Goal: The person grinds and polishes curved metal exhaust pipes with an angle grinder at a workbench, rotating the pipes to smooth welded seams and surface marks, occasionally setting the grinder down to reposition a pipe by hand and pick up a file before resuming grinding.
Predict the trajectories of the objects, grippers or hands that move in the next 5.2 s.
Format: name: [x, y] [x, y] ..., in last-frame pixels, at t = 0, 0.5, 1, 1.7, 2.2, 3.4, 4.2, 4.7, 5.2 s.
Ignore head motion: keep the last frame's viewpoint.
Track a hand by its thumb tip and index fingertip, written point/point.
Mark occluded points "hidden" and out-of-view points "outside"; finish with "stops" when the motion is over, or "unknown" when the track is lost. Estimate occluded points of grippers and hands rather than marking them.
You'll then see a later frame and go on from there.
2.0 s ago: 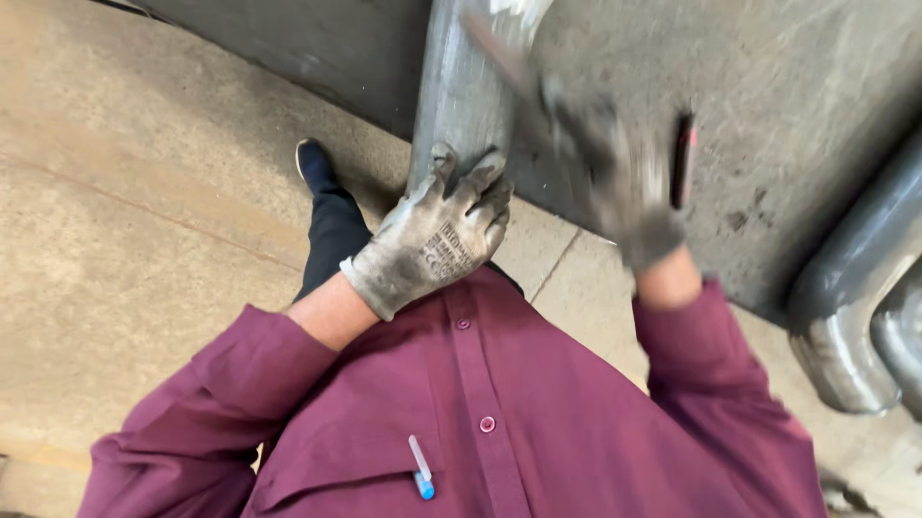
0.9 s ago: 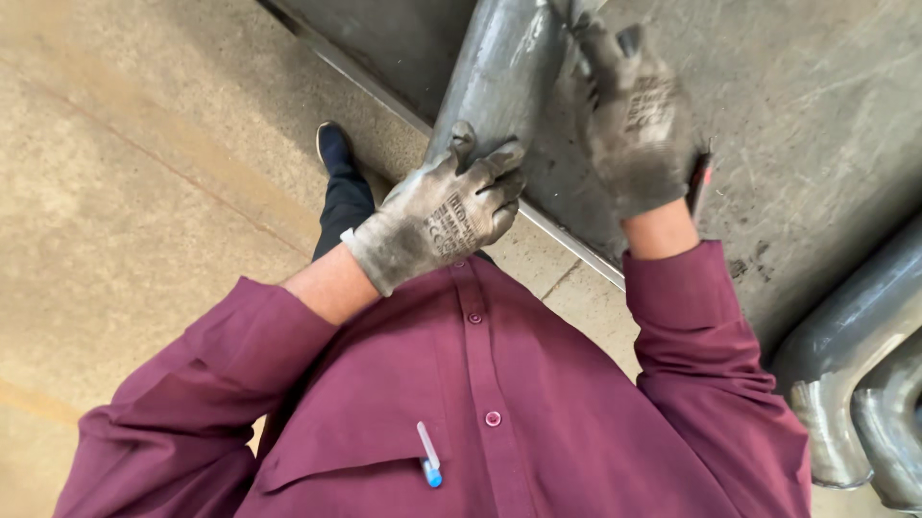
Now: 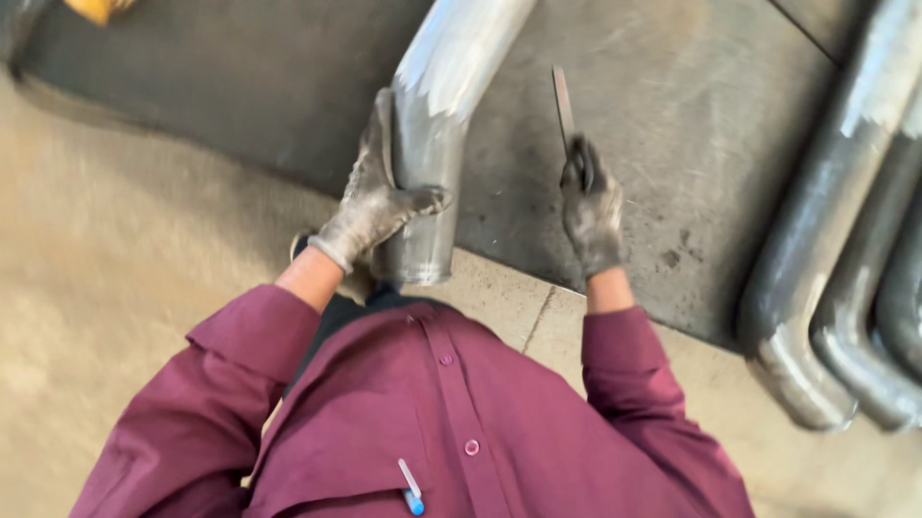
curved steel exhaust pipe with a shallow bend: [447, 79] [562, 99] [552, 165] [547, 183] [536, 196] [569, 151] [457, 14] [511, 48] [537, 35]
flat metal file: [565, 121] [598, 186] stops
left hand: [439, 205]/[376, 95] [522, 257]/[536, 157] [597, 88]/[553, 55] [560, 126]/[552, 110] [461, 301]/[478, 190] [468, 321]/[497, 220] [375, 245]/[351, 145] [414, 237]/[427, 145] [375, 179]/[373, 120]
right hand: [570, 163]/[572, 140] [494, 273]/[529, 245] [476, 273]/[530, 255] [474, 292]/[525, 267] [490, 297]/[522, 275] [505, 262]/[550, 238] [386, 258]/[425, 221] [499, 283]/[525, 248] [560, 277]/[571, 232]

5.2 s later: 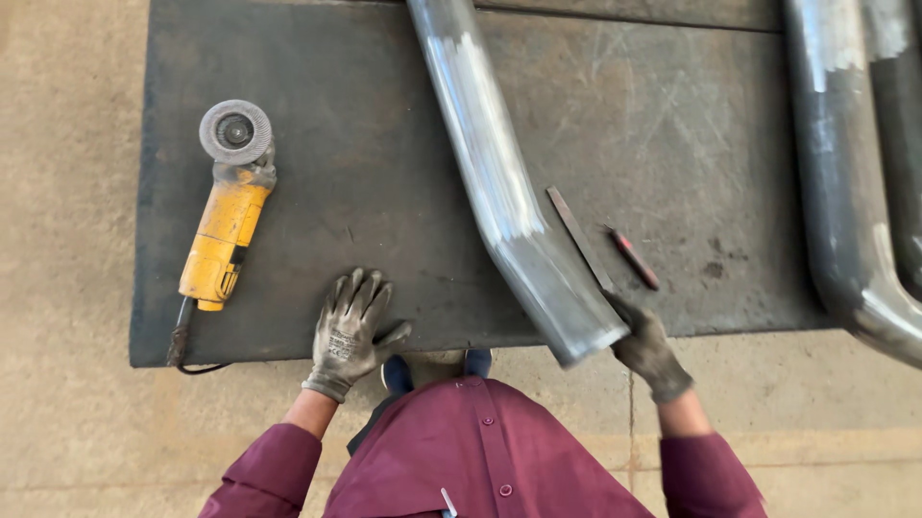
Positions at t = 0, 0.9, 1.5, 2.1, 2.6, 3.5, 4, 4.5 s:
curved steel exhaust pipe with a shallow bend: [487, 158] [323, 65] [349, 104] [352, 141] stops
curved steel exhaust pipe with a sharp elbow: [838, 165] [838, 165] [838, 165] [838, 165] outside outside outside [845, 306]
flat metal file: [581, 242] [581, 242] [581, 242] [581, 242] [697, 257] [736, 256] stops
red-handled deburring tool: [634, 259] [634, 259] [634, 259] [634, 259] [711, 260] [768, 266] stops
yellow angle grinder: [230, 209] [230, 209] [230, 209] [239, 211] [266, 238] stops
left hand: [407, 328]/[387, 284] [408, 326]/[383, 287] [281, 246]/[203, 213] [284, 261]/[196, 222] [399, 317]/[377, 279] [865, 355]/outside [878, 381]/outside [673, 358]/[707, 276]
right hand: [606, 334]/[597, 289] [367, 96]/[363, 86] [392, 140]/[400, 118] [548, 237]/[567, 206] [686, 262]/[691, 243] [862, 354]/[874, 333] [788, 360]/[864, 334] [627, 365]/[677, 304]

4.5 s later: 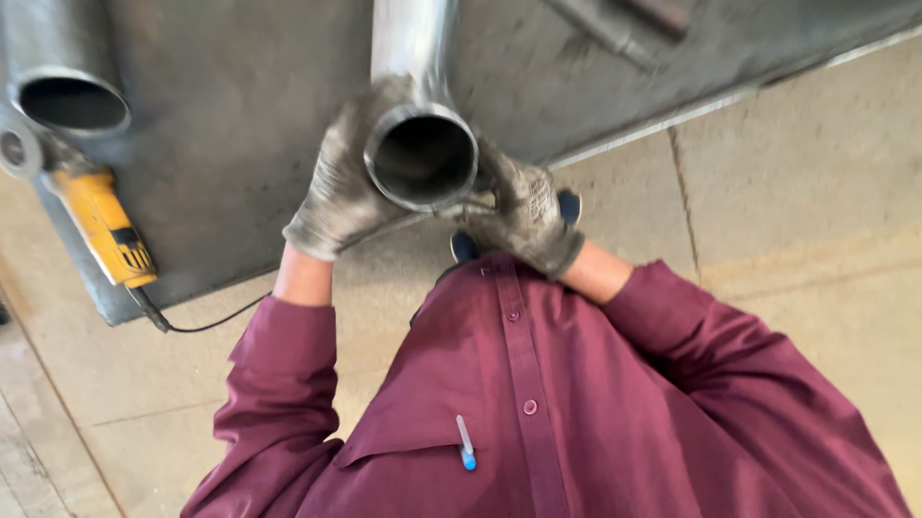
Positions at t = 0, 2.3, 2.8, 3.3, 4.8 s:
curved steel exhaust pipe with a sharp elbow: [412, 65] hidden [389, 126] stops
yellow angle grinder: [89, 204] [89, 204] [89, 204] [137, 185] [581, 297]
right hand: [447, 212]/[470, 124] [517, 226]/[518, 196] [496, 217]/[507, 171] [416, 220]/[441, 181] [539, 282]/[611, 247]

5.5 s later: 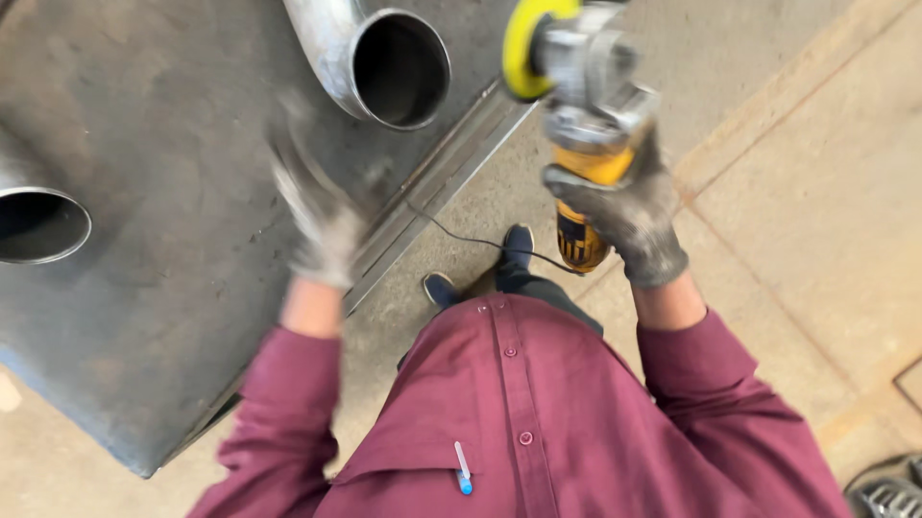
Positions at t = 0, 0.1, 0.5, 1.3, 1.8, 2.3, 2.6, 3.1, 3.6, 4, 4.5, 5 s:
curved steel exhaust pipe with a sharp elbow: [357, 58] [357, 58] [362, 63] [351, 61] [368, 70] [368, 66] [359, 57] [367, 73] [375, 71] [359, 65] [367, 55] [376, 64]
yellow angle grinder: [591, 137] [541, 146] [492, 117] [467, 110] [495, 161] [486, 132] [483, 110] [508, 115] [565, 63] [543, 26] [576, 24] [552, 159]
left hand: [388, 162]/[321, 110] [385, 131]/[314, 32] [391, 123]/[339, 24] [395, 122]/[343, 24] [399, 126]/[346, 26] [392, 127]/[335, 33] [390, 122]/[338, 31] [396, 130]/[350, 38] [387, 125]/[337, 32] [397, 132]/[340, 29] [401, 124]/[343, 28] [401, 136]/[347, 27]
right hand: [549, 171]/[597, 104] [510, 183]/[547, 103] [473, 175]/[505, 89] [459, 192]/[481, 90] [489, 233]/[511, 147] [484, 217]/[493, 126] [478, 207]/[490, 111] [505, 214]/[520, 123] [531, 159]/[559, 63] [503, 149]/[525, 32] [515, 152]/[545, 41] [515, 247]/[534, 157]

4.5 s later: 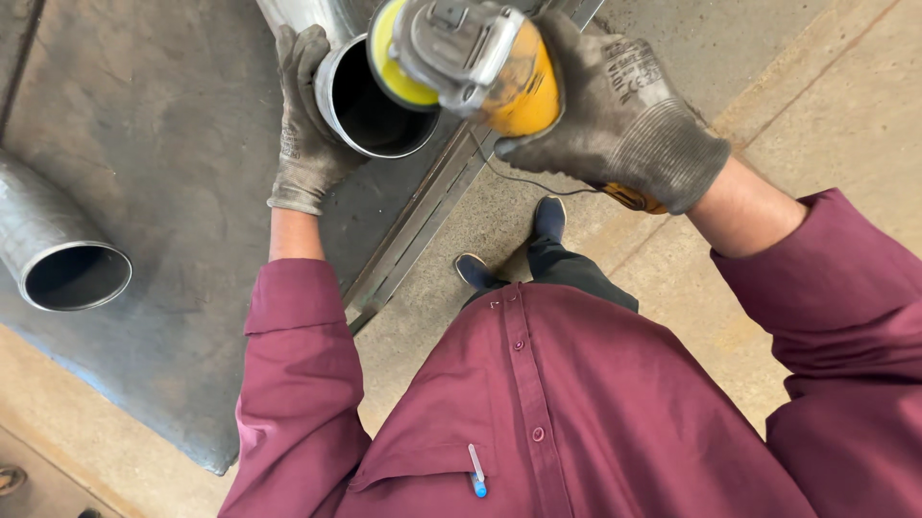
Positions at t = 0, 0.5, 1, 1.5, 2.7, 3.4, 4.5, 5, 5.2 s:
curved steel exhaust pipe with a sharp elbow: [346, 69] [356, 76] [350, 78] [350, 74] [334, 85] [334, 85] [358, 65] [349, 74] [348, 62]
red-handled deburring tool: hidden hidden hidden hidden hidden hidden outside outside [533, 7]
yellow angle grinder: [511, 79] [528, 189] [544, 109] [529, 173] [491, 142] [484, 137] hidden hidden hidden
left hand: [398, 125]/[320, 41] [400, 138]/[324, 39] [386, 128]/[311, 47] [393, 131]/[309, 42] [465, 298]/[461, 284] [525, 283]/[449, 182] [458, 93]/[440, 31] [473, 97]/[463, 55] [493, 93]/[479, 37]
right hand: [506, 158]/[524, 33] [521, 251]/[532, 153] [521, 178]/[529, 76] [507, 237]/[524, 145] [482, 187]/[449, 141] [452, 204]/[472, 122] unknown

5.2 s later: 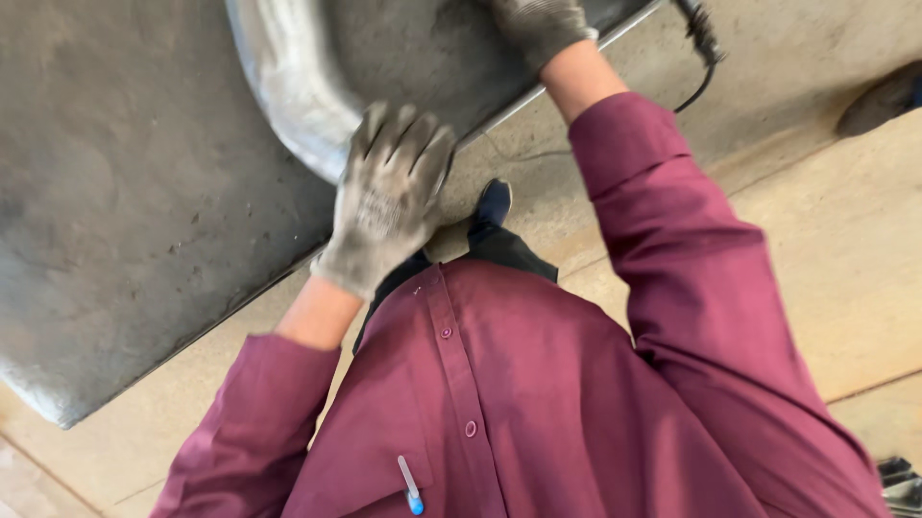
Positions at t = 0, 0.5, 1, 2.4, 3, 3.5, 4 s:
curved steel exhaust pipe with a sharp elbow: [300, 89] [299, 89] [295, 108] [439, 179] [435, 179] [439, 173] [290, 79]
red-handled deburring tool: [502, 130] [496, 207] hidden [453, 191] [435, 222] [436, 206] hidden
left hand: [443, 183]/[444, 126] [410, 175]/[433, 110] [388, 153]/[402, 128] [416, 171]/[411, 164] [405, 171]/[405, 164] [399, 170]/[398, 154] [436, 153]/[462, 103]

